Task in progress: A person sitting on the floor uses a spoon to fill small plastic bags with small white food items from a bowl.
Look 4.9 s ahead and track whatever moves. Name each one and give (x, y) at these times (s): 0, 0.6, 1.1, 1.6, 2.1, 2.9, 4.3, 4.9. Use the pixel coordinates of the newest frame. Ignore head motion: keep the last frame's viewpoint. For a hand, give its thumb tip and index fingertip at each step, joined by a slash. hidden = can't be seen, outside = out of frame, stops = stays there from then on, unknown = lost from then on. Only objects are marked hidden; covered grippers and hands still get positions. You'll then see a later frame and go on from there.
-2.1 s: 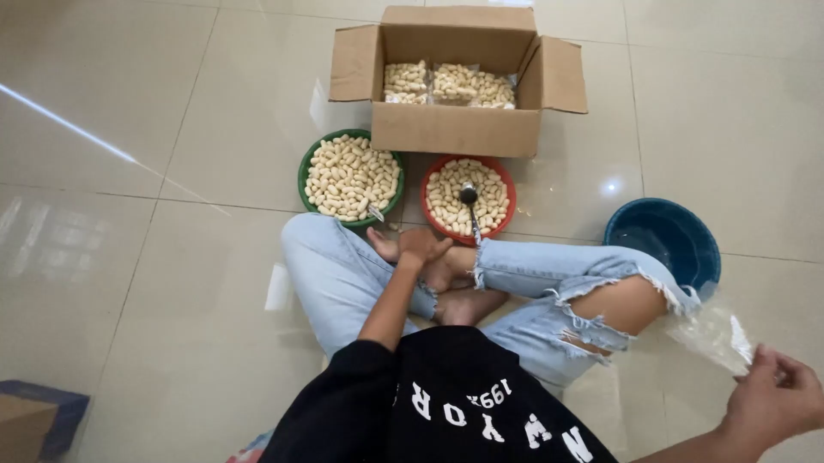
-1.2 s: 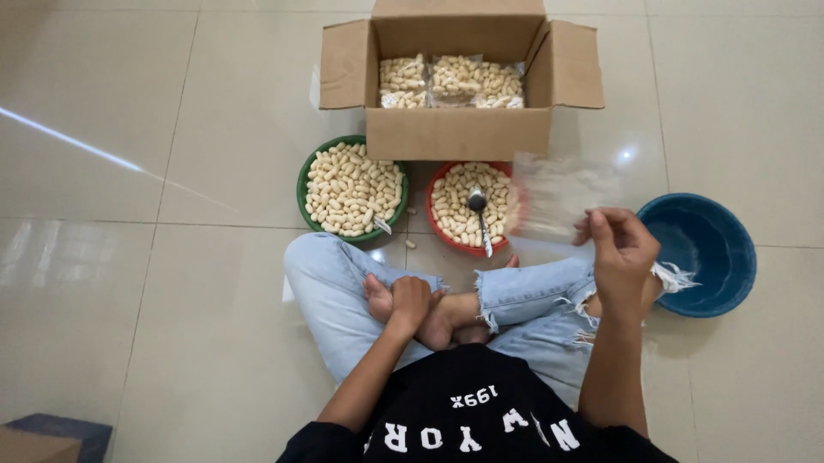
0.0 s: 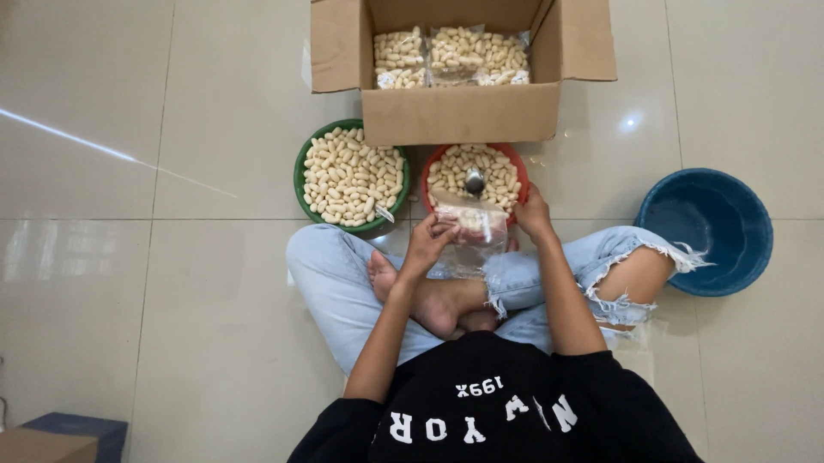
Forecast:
clear plastic bag: (469, 235) (461, 240) (463, 240) (445, 231) (455, 238) (463, 226) (458, 190) (476, 177)
left hand: (459, 227)/(456, 215) (451, 226)/(447, 213) (450, 219)/(448, 207) (427, 215)/(425, 204) (438, 218)/(436, 207) (452, 214)/(448, 201) (468, 204)/(453, 197) (449, 193)/(437, 188)
right hand: (513, 197)/(523, 179) (503, 253)/(508, 249) (488, 274)/(506, 260) (550, 303)/(577, 308) (535, 283)/(544, 258) (488, 232)/(498, 209) (474, 221)/(469, 209) (518, 186)/(510, 196)

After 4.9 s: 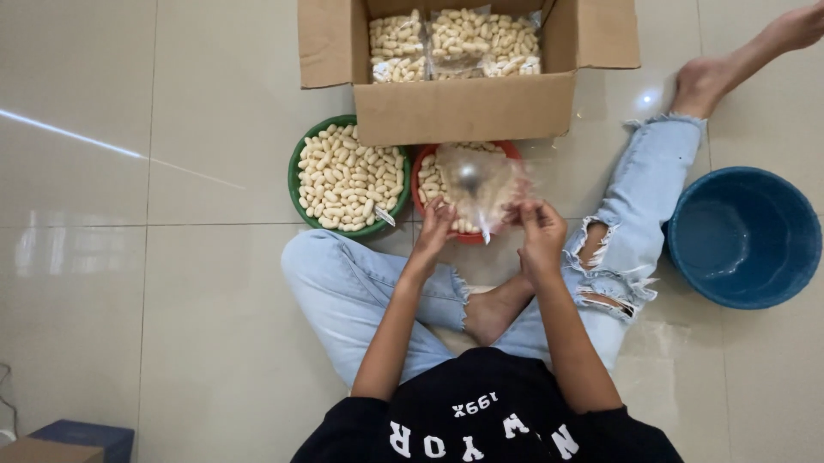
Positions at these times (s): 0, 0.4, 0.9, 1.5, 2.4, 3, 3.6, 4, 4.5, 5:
clear plastic bag: (479, 186) (497, 187) (493, 185) (494, 192) (500, 194) (496, 199) (475, 177) (459, 184) (487, 182) (452, 222)
left hand: (451, 205)/(439, 196) (436, 197)/(441, 197) (425, 191)/(430, 191) (484, 216)/(467, 217) (474, 216)/(474, 199) (470, 218)/(488, 216) (474, 218)/(484, 183) (457, 214)/(447, 172) (473, 231)/(481, 207) (464, 231)/(459, 189)
right hand: (525, 199)/(515, 209) (558, 193)/(551, 199) (562, 196)/(561, 189) (487, 207)/(490, 201) (497, 205)/(498, 204) (495, 204)/(495, 202) (485, 208)/(496, 175) (458, 226)/(459, 222) (462, 217)/(493, 155) (453, 220)/(438, 214)

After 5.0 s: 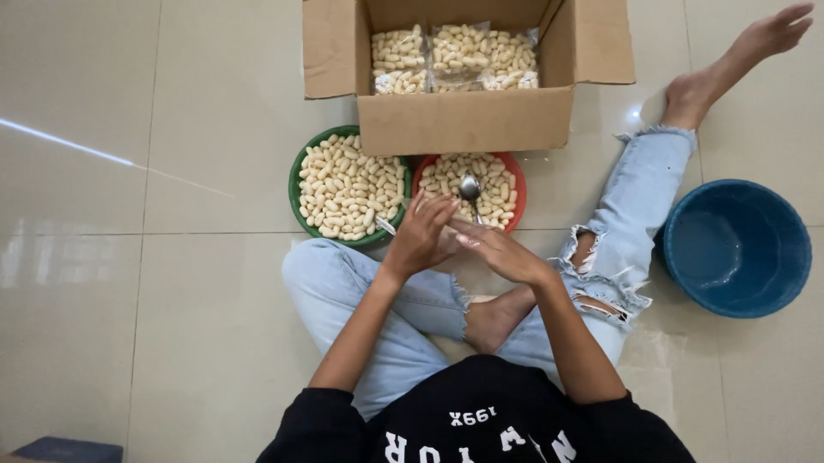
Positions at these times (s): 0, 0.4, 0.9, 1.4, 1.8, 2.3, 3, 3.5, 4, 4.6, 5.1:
clear plastic bag: (453, 234) (454, 227) (449, 215) (445, 198) (446, 193) (444, 190) (449, 191) (449, 190) (439, 185) (442, 185) (445, 198)
metal spoon: (474, 206) (474, 206) (474, 206) (479, 207) (497, 187) (503, 200) (500, 199) (499, 205) (503, 200) (524, 189) (508, 192)
left hand: (464, 243)/(460, 202) (451, 249)/(446, 204) (449, 235)/(424, 192) (435, 228)/(413, 185) (436, 227)/(408, 182) (432, 225)/(404, 182) (434, 231)/(415, 184) (435, 230)/(418, 186) (422, 218)/(405, 183) (425, 217)/(406, 183) (439, 225)/(414, 191)
right hand: (456, 232)/(439, 226) (468, 219)/(446, 208) (531, 187)/(504, 188) (486, 241)/(480, 226) (519, 195)/(515, 192) (528, 209)/(521, 203) (524, 211)/(519, 205) (522, 210)/(517, 207) (541, 206)/(531, 205) (564, 195)/(553, 193) (557, 192)/(544, 190)

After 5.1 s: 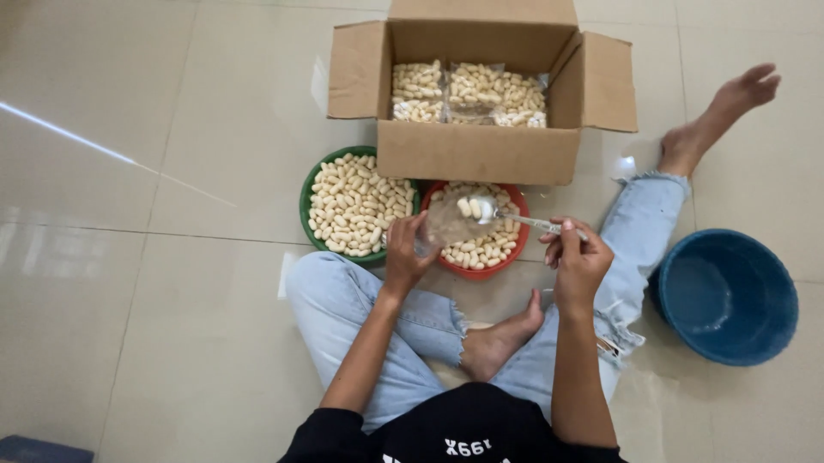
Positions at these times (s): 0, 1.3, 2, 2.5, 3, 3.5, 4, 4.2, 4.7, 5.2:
metal spoon: (518, 219) (511, 239) (513, 233) (518, 227) (522, 234) (522, 234) (538, 223) (505, 224) (539, 224) (505, 239)
right hand: (565, 223)/(552, 220) (536, 242)/(528, 240) (533, 240)/(528, 237) (539, 237)/(536, 232) (551, 242)/(541, 239) (559, 240)/(549, 237) (593, 237)/(579, 233) (549, 236)/(537, 232) (574, 232)/(562, 231) (527, 246)/(517, 240)

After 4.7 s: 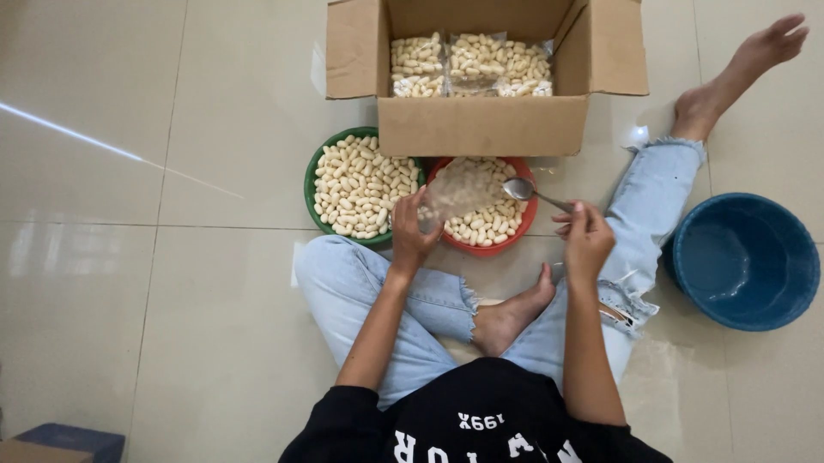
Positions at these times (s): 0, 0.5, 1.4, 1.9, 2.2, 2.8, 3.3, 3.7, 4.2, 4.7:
metal spoon: (543, 198) (510, 216) (516, 217) (535, 197) (521, 209) (521, 210) (548, 197) (534, 198) (569, 191) (513, 216)
right hand: (579, 203)/(567, 203) (532, 221)/(522, 217) (537, 222)/(526, 218) (555, 214)/(550, 207) (546, 220)/(537, 215) (548, 222)/(539, 217) (589, 213)/(579, 211) (580, 212)/(569, 207) (626, 207)/(609, 201) (537, 217)/(524, 214)

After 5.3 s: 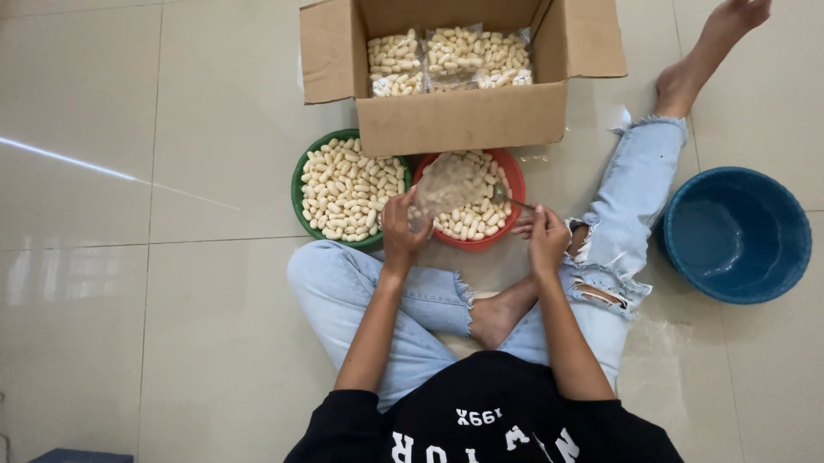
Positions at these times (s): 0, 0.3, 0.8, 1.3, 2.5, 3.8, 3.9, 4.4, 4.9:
metal spoon: (518, 202) (518, 200) (512, 207) (520, 201) (500, 206) (518, 199) (521, 199) (546, 175) (498, 181)
right hand: (539, 207)/(528, 203) (546, 205)/(532, 203) (539, 210)/(527, 207) (551, 205)/(539, 202) (530, 206)/(519, 206) (552, 200)/(540, 200) (556, 200)/(544, 200) (600, 179)/(583, 178) (546, 187)/(529, 185)

